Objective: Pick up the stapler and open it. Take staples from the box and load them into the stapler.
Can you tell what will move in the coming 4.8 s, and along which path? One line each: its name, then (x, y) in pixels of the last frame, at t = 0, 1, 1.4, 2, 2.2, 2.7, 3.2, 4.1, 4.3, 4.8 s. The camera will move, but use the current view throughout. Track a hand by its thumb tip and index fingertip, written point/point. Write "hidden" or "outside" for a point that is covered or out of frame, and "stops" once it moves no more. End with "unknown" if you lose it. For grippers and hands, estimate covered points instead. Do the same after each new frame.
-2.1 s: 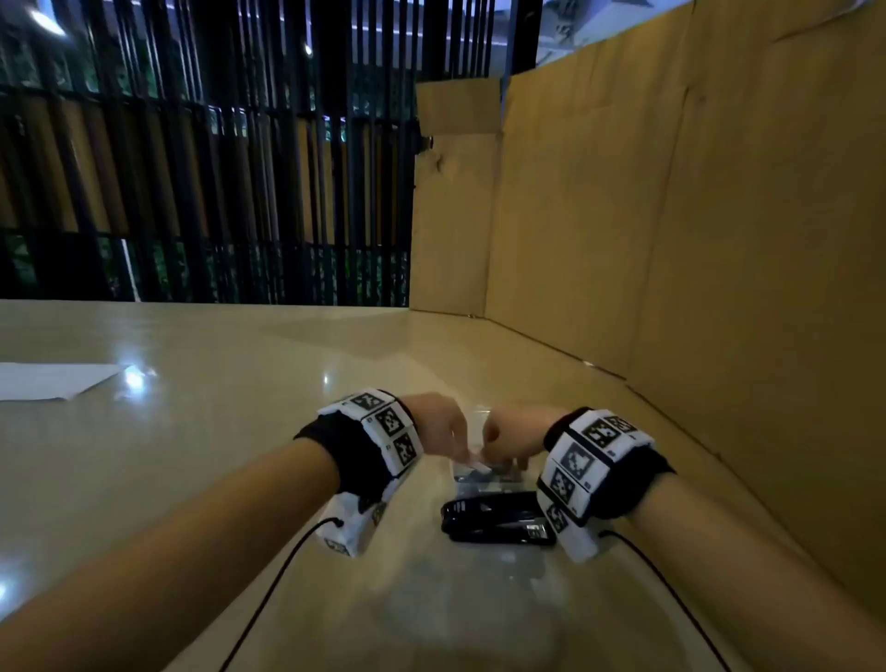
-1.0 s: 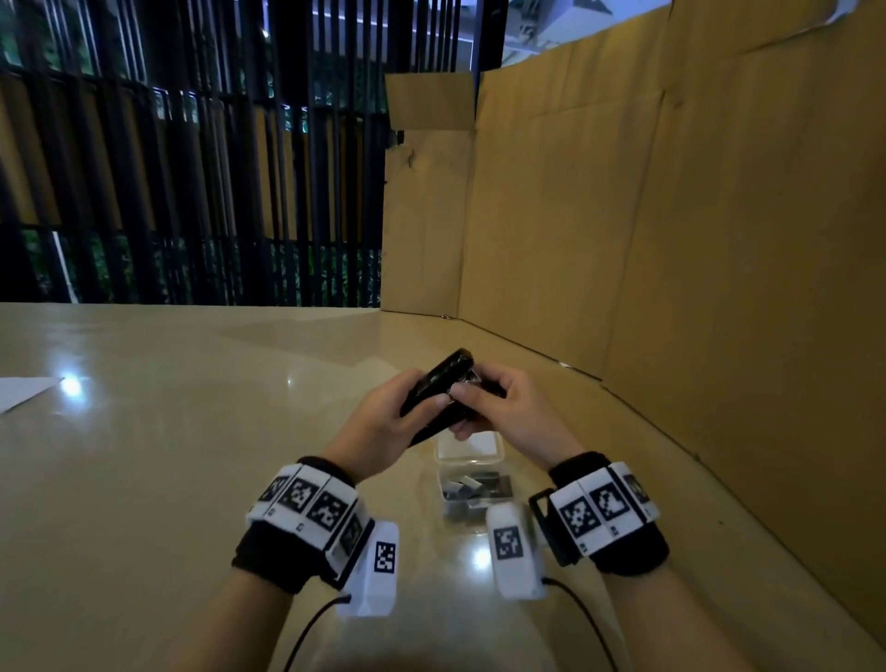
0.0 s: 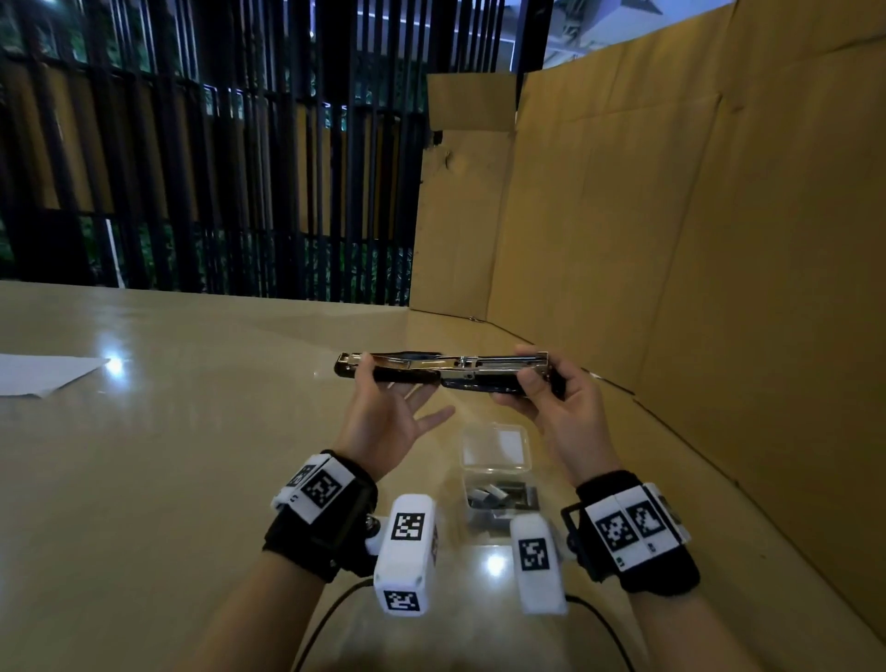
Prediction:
black stapler: (446, 371) (396, 372) (405, 374) (404, 371) (400, 370) (405, 364) (406, 367) (412, 375) (406, 372) (385, 367)
strip of staples: hidden hidden hidden hidden (516, 436) (465, 408) (463, 415) (482, 438) (480, 435) (458, 426)
left hand: (370, 351)/(422, 347) (382, 345)/(420, 360) (395, 344)/(426, 367) (398, 343)/(425, 365) (394, 339)/(423, 363) (403, 336)/(432, 364) (405, 339)/(435, 366) (411, 342)/(435, 371) (406, 339)/(434, 370) (384, 338)/(404, 366)
right hand: (526, 369)/(515, 350) (508, 439)/(503, 432) (489, 486)/(506, 471) (493, 486)/(507, 466) (509, 443)/(523, 459) (464, 412)/(470, 410) (464, 414)/(469, 417) (524, 404)/(470, 395) (513, 414)/(457, 413) (486, 473)/(496, 474)

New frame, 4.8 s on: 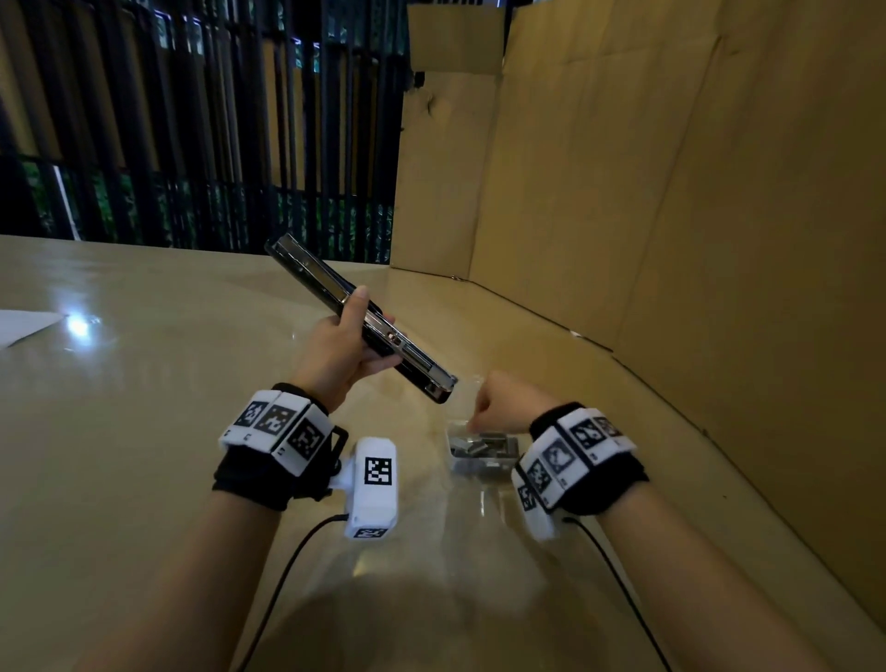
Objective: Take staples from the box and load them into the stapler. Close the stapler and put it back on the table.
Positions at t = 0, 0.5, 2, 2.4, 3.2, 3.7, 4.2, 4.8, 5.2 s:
black stapler: (365, 319) (367, 314) (388, 323) (389, 324) (405, 331) (383, 326) (399, 335) (453, 340) (456, 346)
left hand: (364, 288)/(385, 319) (367, 281)/(390, 311) (389, 291)/(416, 320) (388, 291)/(414, 323) (401, 293)/(432, 325) (375, 293)/(406, 319) (379, 298)/(402, 319) (430, 336)/(433, 313) (432, 346)/(437, 311)
right hand: (468, 424)/(478, 425) (461, 439)/(470, 420) (453, 363)/(452, 366) (444, 361)/(446, 357) (447, 371)/(450, 359) (462, 381)/(453, 351) (485, 348)/(476, 338) (494, 342)/(479, 330) (507, 321)/(485, 330)

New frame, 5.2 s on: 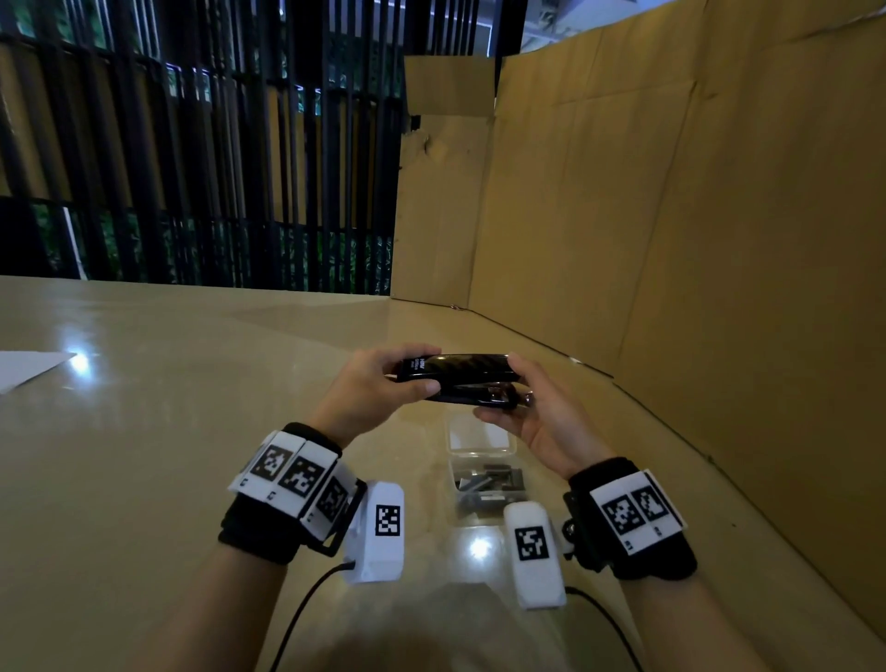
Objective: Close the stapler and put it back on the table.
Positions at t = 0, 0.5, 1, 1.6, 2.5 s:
black stapler: (460, 380) (487, 422) (506, 504) (502, 532) (501, 530)
left hand: (436, 381)/(440, 346) (458, 440)/(472, 411) (479, 518)/(486, 481) (475, 542)/(480, 502) (494, 506)/(483, 481)
right hand: (508, 354)/(487, 363) (519, 396)/(508, 410) (529, 472)/(532, 492) (523, 512)/(517, 505) (521, 486)/(520, 483)

